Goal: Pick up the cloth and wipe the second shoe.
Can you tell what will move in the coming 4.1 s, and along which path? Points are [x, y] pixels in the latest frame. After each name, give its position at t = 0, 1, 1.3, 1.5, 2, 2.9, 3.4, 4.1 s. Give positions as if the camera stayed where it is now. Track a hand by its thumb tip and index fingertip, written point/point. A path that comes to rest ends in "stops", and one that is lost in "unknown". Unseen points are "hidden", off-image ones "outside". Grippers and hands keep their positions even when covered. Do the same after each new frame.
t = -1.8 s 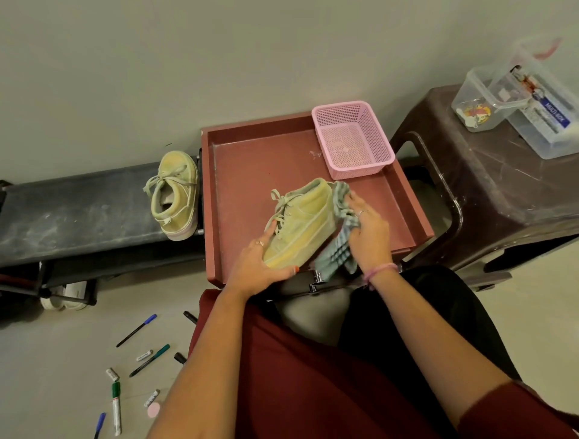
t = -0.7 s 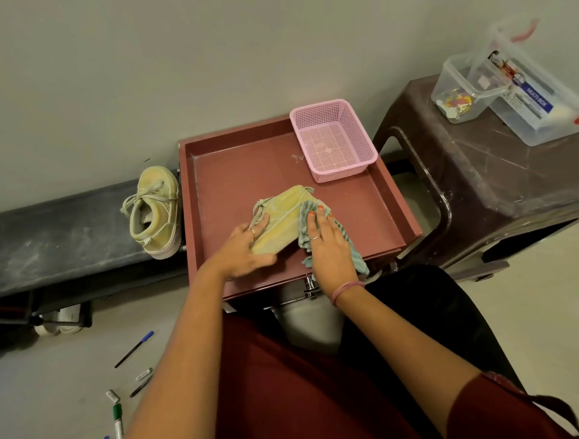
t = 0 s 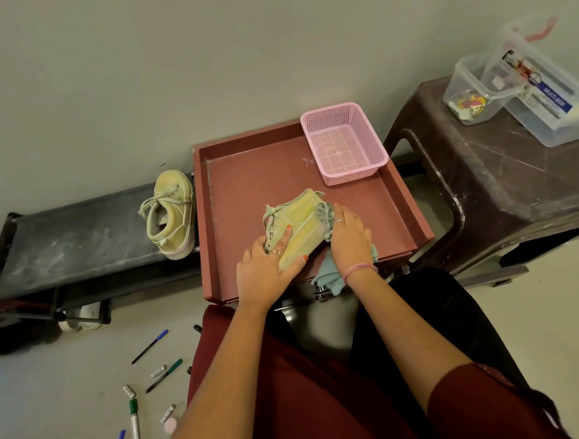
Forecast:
green striped cloth: [331, 249] [313, 244] [308, 242] [311, 233] [328, 221] [338, 213] [332, 248] [347, 249]
left hand: [303, 255]/[287, 225] [293, 253]/[281, 222] [292, 250]/[278, 222] [293, 249]/[278, 221] [300, 256]/[285, 225] [303, 266]/[289, 233] [300, 260]/[288, 230] [300, 253]/[288, 224]
right hand: [339, 229]/[336, 203] [314, 278]/[302, 246] [326, 250]/[306, 226] [322, 244]/[308, 219] [330, 206]/[323, 206] [332, 205]/[321, 184] [314, 254]/[302, 232] [346, 229]/[341, 221]

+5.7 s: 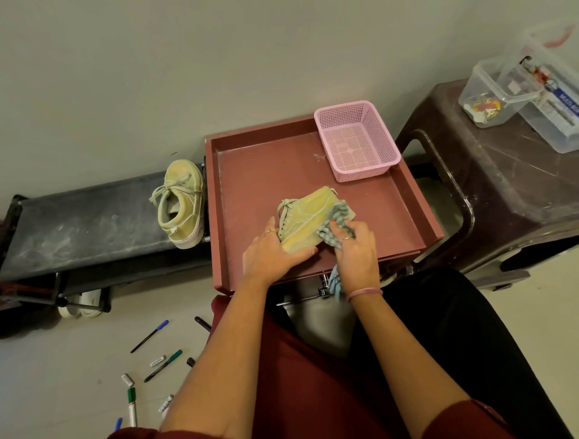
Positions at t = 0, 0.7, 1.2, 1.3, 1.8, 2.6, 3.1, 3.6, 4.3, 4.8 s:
yellow lace-up sneaker: [300, 226] [296, 231] [299, 230] [300, 229] [306, 228] [289, 227] [337, 218] [332, 229] [299, 234] [315, 253]
green striped cloth: [336, 234] [331, 219] [322, 211] [312, 227] [344, 242] [361, 249] [389, 236] [375, 260] [344, 246] [359, 266]
left hand: [316, 249]/[271, 214] [312, 249]/[276, 218] [316, 250]/[274, 217] [316, 252]/[276, 218] [318, 255]/[277, 210] [339, 242]/[325, 190] [355, 252]/[328, 188] [353, 268]/[319, 197] [334, 269]/[296, 210] [342, 295]/[307, 225]
right hand: [335, 237]/[334, 223] [320, 223]/[309, 210] [319, 226]/[304, 215] [317, 240]/[299, 229] [361, 217]/[350, 204] [368, 226]/[359, 223] [389, 220]/[369, 180] [373, 245]/[351, 196] [328, 272]/[305, 221] [333, 235]/[302, 188]

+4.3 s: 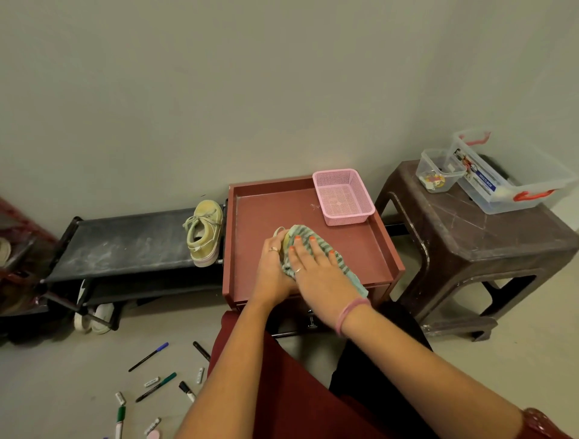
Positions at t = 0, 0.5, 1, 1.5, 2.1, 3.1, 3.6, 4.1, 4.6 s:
yellow lace-up sneaker: [289, 248] [299, 261] [298, 261] [296, 257] [286, 251] [261, 266] [262, 267] [261, 271] [261, 279]
green striped cloth: [317, 253] [328, 272] [332, 274] [337, 288] [321, 258] [299, 296] [282, 292] [259, 276] [286, 304]
left hand: [311, 274]/[289, 232] [315, 290]/[295, 242] [314, 291]/[295, 243] [311, 284]/[289, 236] [306, 282]/[281, 237] [270, 302]/[256, 258] [274, 304]/[259, 243] [271, 307]/[250, 254] [266, 318]/[249, 265]
right hand: [305, 270]/[293, 235] [311, 248]/[294, 217] [319, 258]/[299, 227] [314, 262]/[303, 242] [308, 277]/[293, 245] [297, 277]/[270, 242] [291, 290]/[271, 248] [268, 290]/[245, 248] [279, 294]/[265, 257]

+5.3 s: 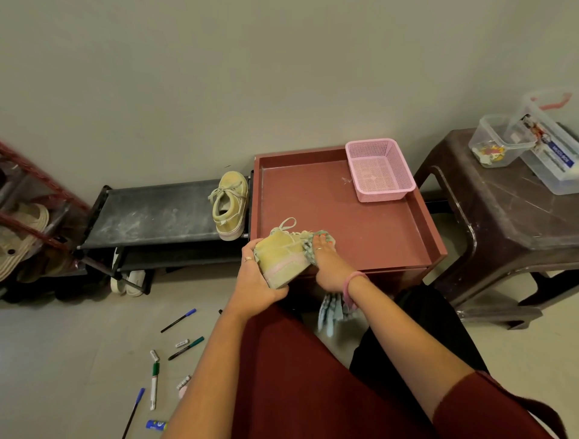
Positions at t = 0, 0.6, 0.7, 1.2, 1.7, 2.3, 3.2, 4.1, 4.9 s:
yellow lace-up sneaker: [288, 256] [301, 255] [303, 254] [308, 248] [315, 254] [317, 250] [321, 240] [324, 243] [326, 247]
green striped cloth: [327, 284] [337, 263] [346, 256] [309, 280] [335, 261] [327, 247] [372, 227] [343, 221] [339, 240]
left hand: [287, 290]/[264, 243] [303, 295]/[277, 252] [304, 293]/[277, 253] [312, 286]/[282, 250] [310, 289]/[300, 259] [309, 289]/[298, 255] [323, 269]/[293, 249] [324, 273]/[308, 251] [324, 282]/[312, 256]
right hand: [322, 276]/[314, 234] [341, 247]/[331, 216] [344, 242]/[334, 213] [320, 274]/[309, 236] [340, 247]/[333, 219] [330, 253]/[321, 223] [376, 217]/[367, 200] [355, 220]/[335, 210] [346, 227]/[323, 224]

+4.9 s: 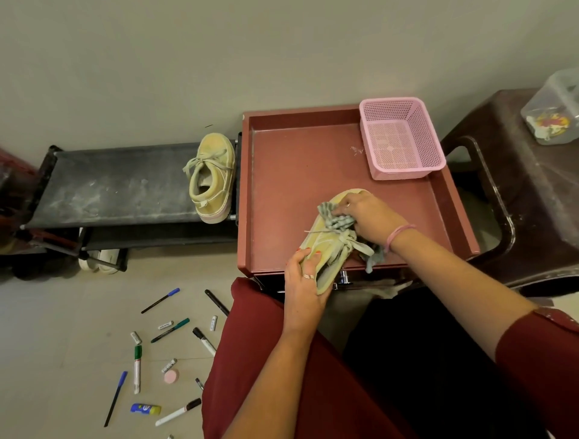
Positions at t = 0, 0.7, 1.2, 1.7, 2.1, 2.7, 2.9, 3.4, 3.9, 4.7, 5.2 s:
yellow lace-up sneaker: [333, 240] [337, 242] [335, 240] [335, 242] [334, 244] [341, 241] [340, 239] [329, 232] [328, 233] [321, 228] [322, 231]
green striped cloth: [349, 231] [344, 250] [341, 246] [363, 236] [348, 215] [384, 225] [376, 223] [358, 232] [347, 258] [333, 274] [372, 294]
left hand: [328, 282]/[315, 252] [332, 287]/[320, 258] [328, 289]/[316, 259] [329, 290]/[317, 256] [329, 288]/[317, 256] [331, 287]/[318, 258] [330, 289]/[316, 256] [326, 271]/[305, 254] [325, 268]/[303, 254] [322, 262]/[301, 252] [337, 281]/[299, 252]
right hand: [359, 215]/[329, 209] [359, 223]/[326, 230] [355, 231]/[322, 233] [376, 214]/[341, 210] [352, 203]/[325, 197] [386, 195]/[364, 181] [395, 212]/[383, 193] [370, 209]/[365, 189] [362, 252]/[354, 218] [346, 274]/[335, 240] [379, 279]/[359, 266]

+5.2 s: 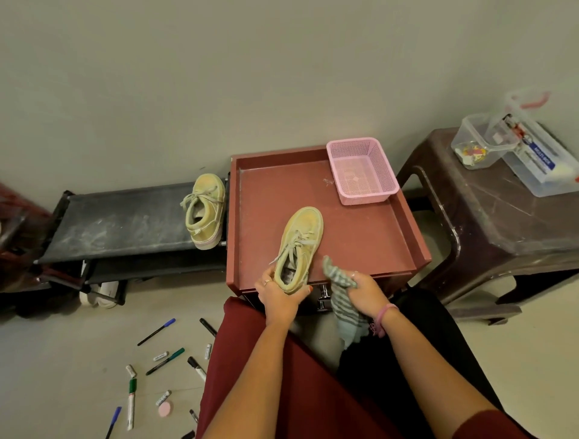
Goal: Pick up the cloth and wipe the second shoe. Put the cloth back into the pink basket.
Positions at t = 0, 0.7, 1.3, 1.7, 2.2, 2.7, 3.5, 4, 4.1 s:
yellow lace-up sneaker: [298, 248] [300, 250] [285, 248] [203, 231] [139, 216] [163, 207] [171, 210] [166, 212] [166, 212]
green striped cloth: [344, 300] [351, 272] [345, 269] [332, 266] [318, 257] [314, 254] [314, 256] [323, 251] [327, 248]
left hand: [313, 290]/[279, 267] [306, 285]/[285, 271] [285, 274]/[269, 266] [206, 266]/[185, 261] [147, 235]/[127, 236] [170, 221]/[153, 222] [186, 232]/[158, 229] [155, 242]/[131, 238] [175, 236]/[155, 228]
right hand: [349, 287]/[332, 277] [354, 257]/[352, 255] [350, 256]/[347, 251] [339, 255]/[335, 248] [326, 245]/[322, 238] [323, 237]/[316, 235] [322, 237]/[314, 236] [330, 235]/[322, 231] [337, 230]/[329, 226]

